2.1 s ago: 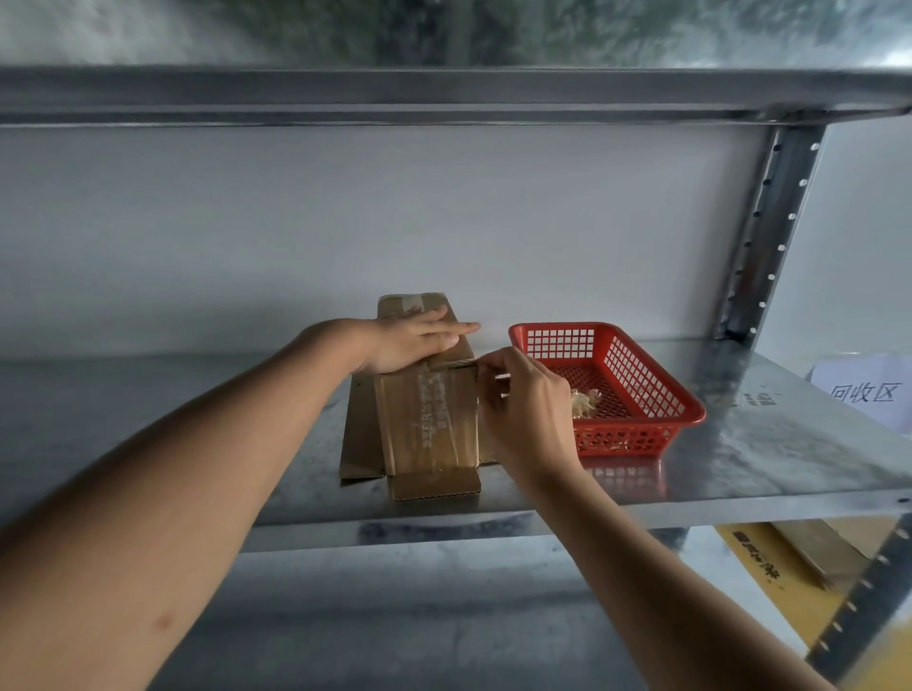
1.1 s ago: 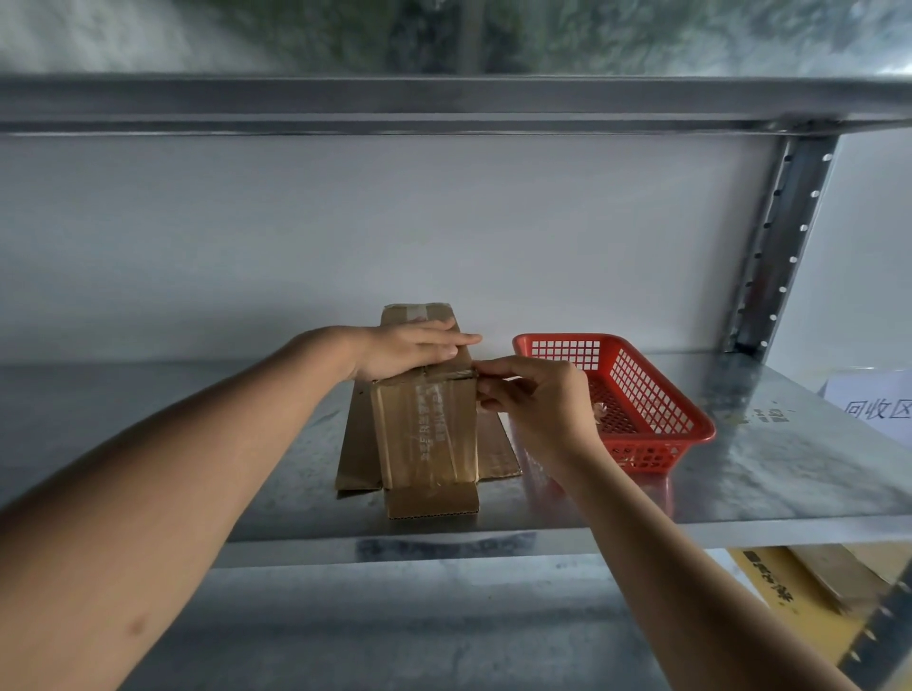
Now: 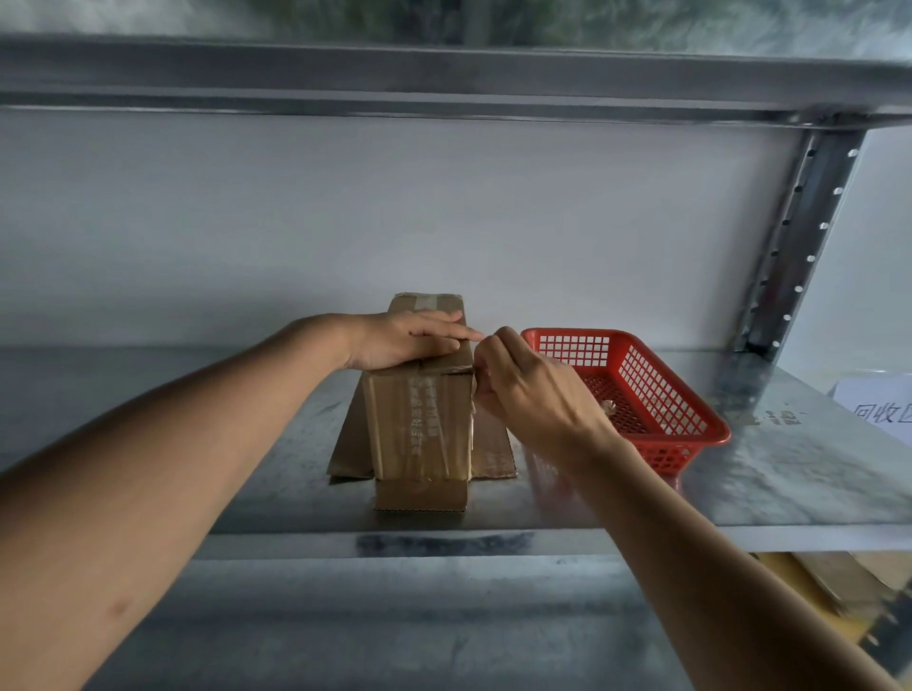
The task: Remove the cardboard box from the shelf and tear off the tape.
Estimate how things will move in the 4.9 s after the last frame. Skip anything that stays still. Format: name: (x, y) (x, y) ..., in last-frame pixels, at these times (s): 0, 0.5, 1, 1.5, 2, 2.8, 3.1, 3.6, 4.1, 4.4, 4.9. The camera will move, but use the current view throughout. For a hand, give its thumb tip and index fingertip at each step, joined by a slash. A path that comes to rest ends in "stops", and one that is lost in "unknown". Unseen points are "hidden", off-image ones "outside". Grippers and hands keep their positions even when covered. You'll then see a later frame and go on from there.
brown cardboard box: (422, 402) (428, 399) (427, 399) (413, 403) (360, 423) (324, 394) stops
left hand: (465, 343)/(489, 337) (472, 342)/(495, 336) (475, 335)/(495, 328) (451, 336)/(469, 332) (394, 345)/(414, 338) (380, 332)/(409, 340) (382, 328)/(402, 347) (391, 325)/(409, 336) (385, 332)/(403, 347) (381, 330)/(407, 332) (384, 333)/(408, 331)
right hand: (488, 381)/(491, 366) (491, 330)/(502, 325) (462, 372)/(465, 358) (477, 361)/(476, 346) (462, 365)/(439, 370) (403, 314)/(391, 299) (400, 295)/(402, 291) (412, 316)/(405, 309) (380, 382)/(388, 357) (410, 362)/(391, 351) (395, 364)/(396, 369)

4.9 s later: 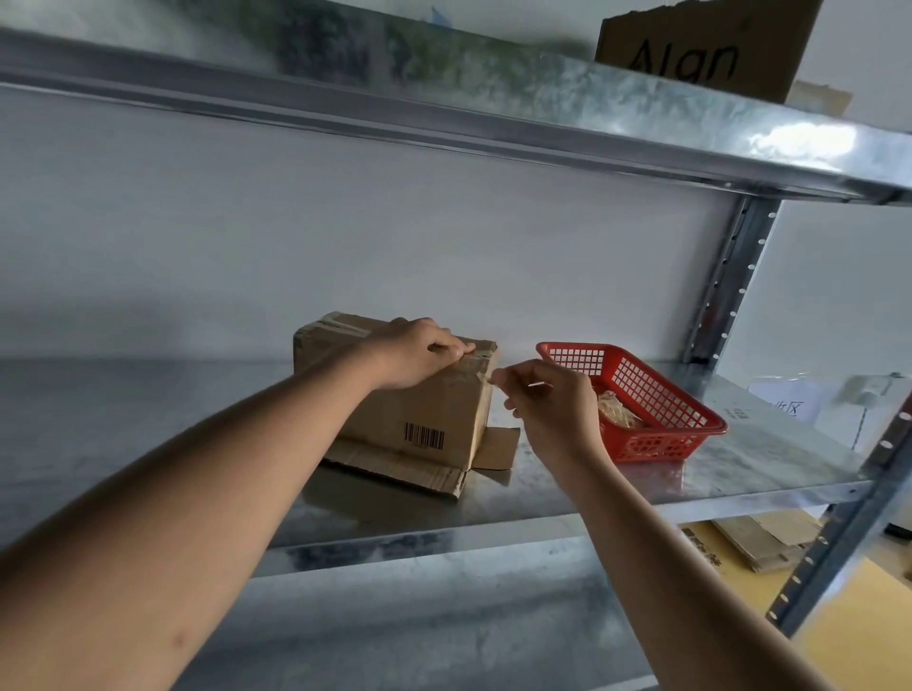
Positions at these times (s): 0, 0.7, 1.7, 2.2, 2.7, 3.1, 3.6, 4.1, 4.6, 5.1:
brown cardboard box: (399, 402) (399, 402) (439, 405) (456, 400) (464, 401) (462, 402) (460, 407) (437, 425) (375, 453) (382, 437)
piece of clear tape: (487, 373) (475, 367) (570, 367) (603, 398) (604, 391) (607, 408) hidden hidden hidden hidden
left hand: (461, 346)/(472, 344) (459, 343)/(472, 345) (547, 361)/(517, 338) (553, 346)/(532, 339) (548, 345)/(537, 344) (547, 348)/(539, 346) (540, 335)/(534, 331) (476, 340)/(492, 348) (413, 369)/(423, 357) (400, 344)/(419, 338)
right hand: (495, 373)/(496, 378) (497, 375)/(471, 362) (587, 368)/(585, 362) (616, 393)/(614, 396) (603, 389)/(615, 382) (634, 394)/(624, 393) (563, 373)/(555, 353) (520, 364)/(513, 344) (429, 343)/(411, 343) (394, 450)/(409, 387)

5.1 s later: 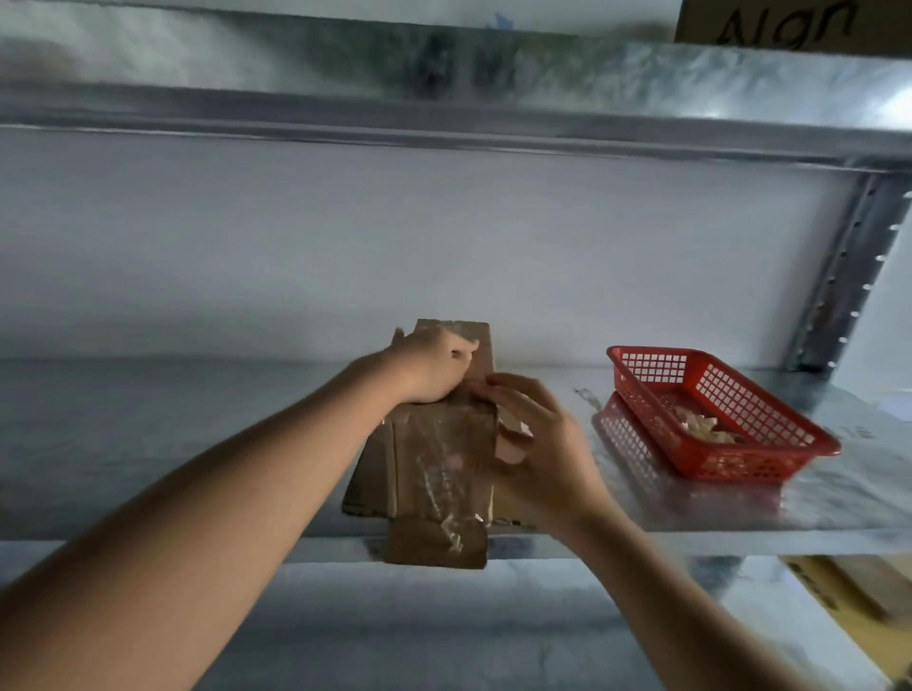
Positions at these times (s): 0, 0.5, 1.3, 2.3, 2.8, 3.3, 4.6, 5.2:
brown cardboard box: (442, 439) (453, 431) stops
left hand: (463, 347)/(482, 342) (469, 376)/(502, 369) (473, 382)/(506, 370) (475, 385)/(508, 374) (474, 386)/(507, 374) (480, 380)/(510, 369) (486, 366)/(513, 359) (485, 368)/(512, 359)
right hand: (451, 452)/(468, 390) (513, 433)/(512, 388) (524, 407)/(525, 411) (537, 433)/(527, 422) (538, 426)/(543, 428) (551, 394)/(545, 374) (494, 415)/(511, 390) (521, 425)/(510, 414)

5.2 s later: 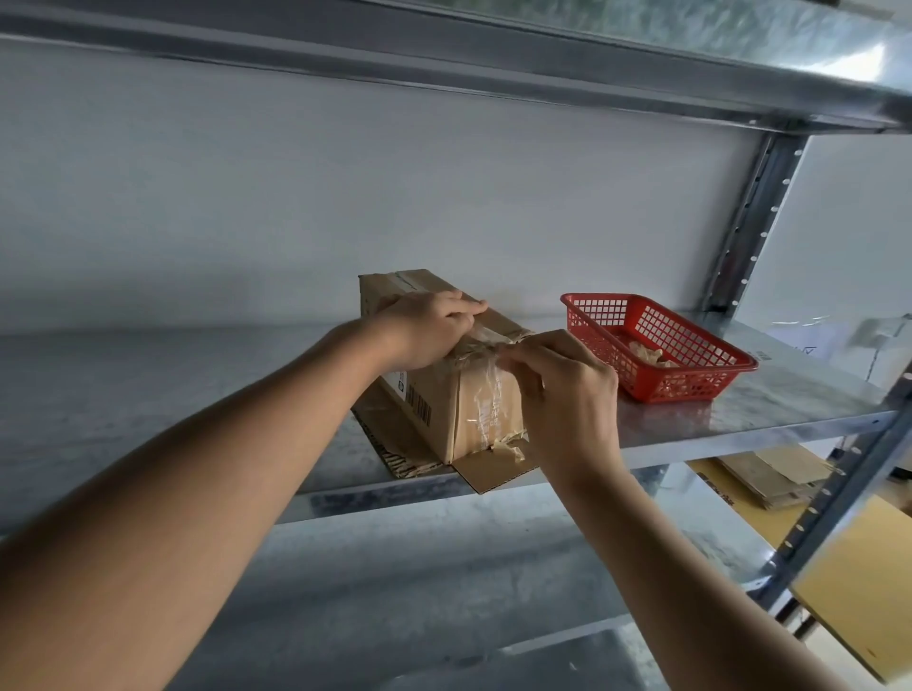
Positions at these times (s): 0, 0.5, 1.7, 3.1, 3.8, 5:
brown cardboard box: (440, 375) (434, 376) (433, 374) (432, 376) (433, 375) (510, 374)
piece of clear tape: (492, 356) (467, 353) (451, 354) (447, 358) (442, 375) (616, 334)
left hand: (467, 311)/(490, 302) (465, 314)/(487, 304) (458, 318)/(481, 307) (459, 316)/(482, 306) (458, 311)/(481, 305) (541, 309)/(544, 302)
right hand: (514, 360)/(505, 350) (486, 351)/(479, 353) (459, 371)/(449, 348) (430, 376)/(448, 351) (478, 399)/(448, 385) (631, 322)/(630, 304)

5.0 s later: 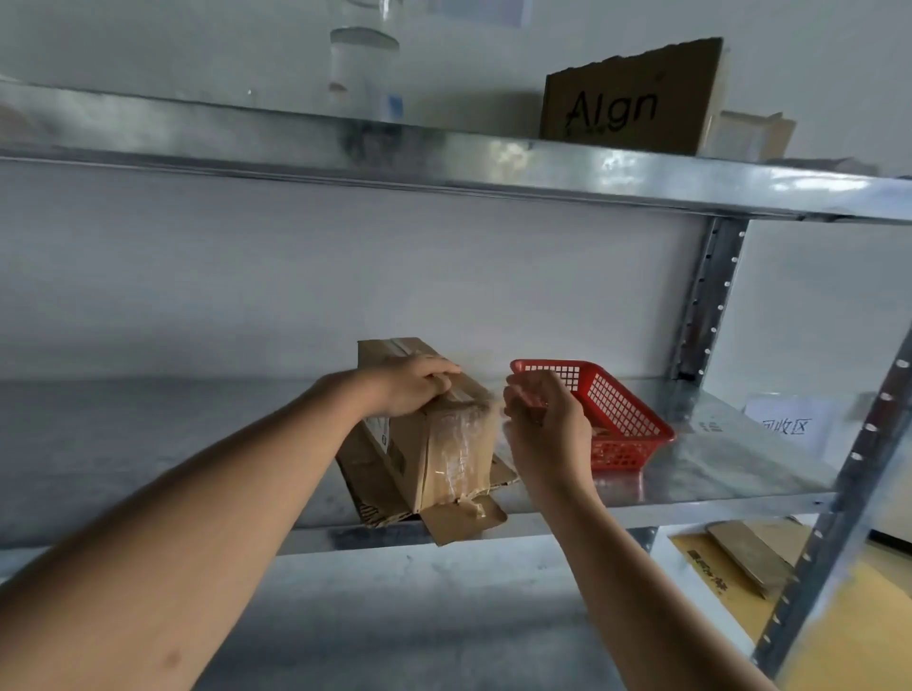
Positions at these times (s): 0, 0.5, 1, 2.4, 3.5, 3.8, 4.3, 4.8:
brown cardboard box: (422, 435) (464, 431) (481, 421) (424, 440) (386, 434) stops
piece of clear tape: (499, 403) (570, 395) (562, 416) hidden hidden hidden hidden hidden
left hand: (448, 377)/(461, 370) (501, 379)/(494, 366) (509, 377)/(511, 364) (462, 371)/(446, 356) (445, 390)/(442, 368) (449, 393)/(448, 394) (448, 390)/(444, 363) (454, 380)/(460, 368)
right hand: (513, 392)/(510, 377) (590, 400)/(585, 399) (571, 408)/(576, 409) (491, 412)/(492, 375) (461, 379)/(464, 376) (459, 378)/(472, 385) (461, 369)/(465, 374) (477, 397)/(474, 388)

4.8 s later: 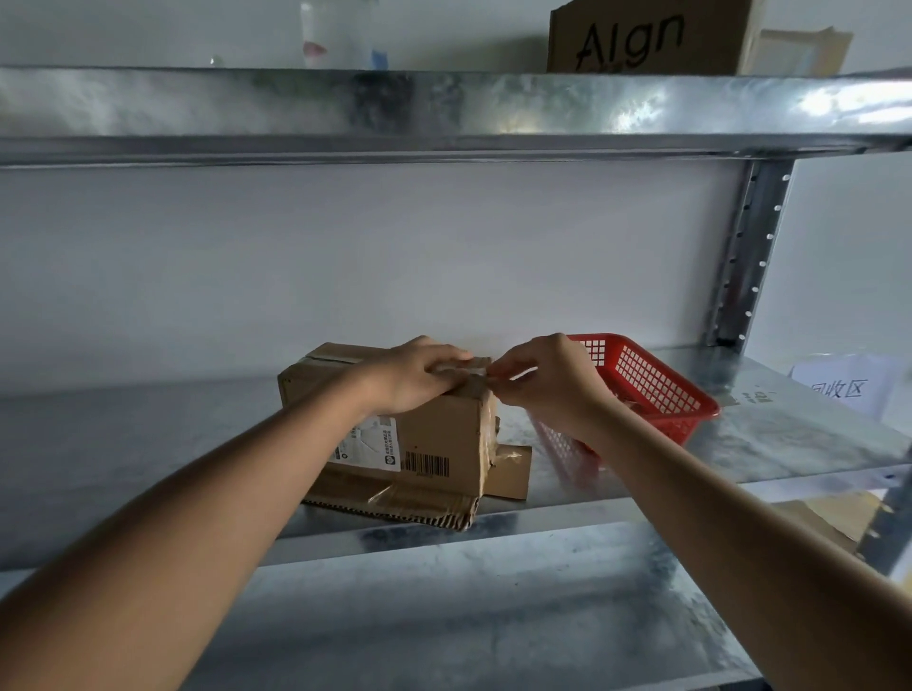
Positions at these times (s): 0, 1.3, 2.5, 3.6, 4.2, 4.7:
brown cardboard box: (396, 432) (394, 429) (388, 428) (387, 430) (394, 430) (413, 419)
left hand: (466, 367)/(473, 353) (474, 348)/(473, 361) (476, 381)/(475, 357) (455, 373)/(478, 356) (461, 374)/(484, 387) (404, 362)/(355, 348)
right hand: (493, 384)/(489, 374) (490, 383)/(487, 376) (483, 391)/(493, 386) (493, 394)/(493, 388) (485, 349)/(479, 349) (457, 345)/(455, 367)

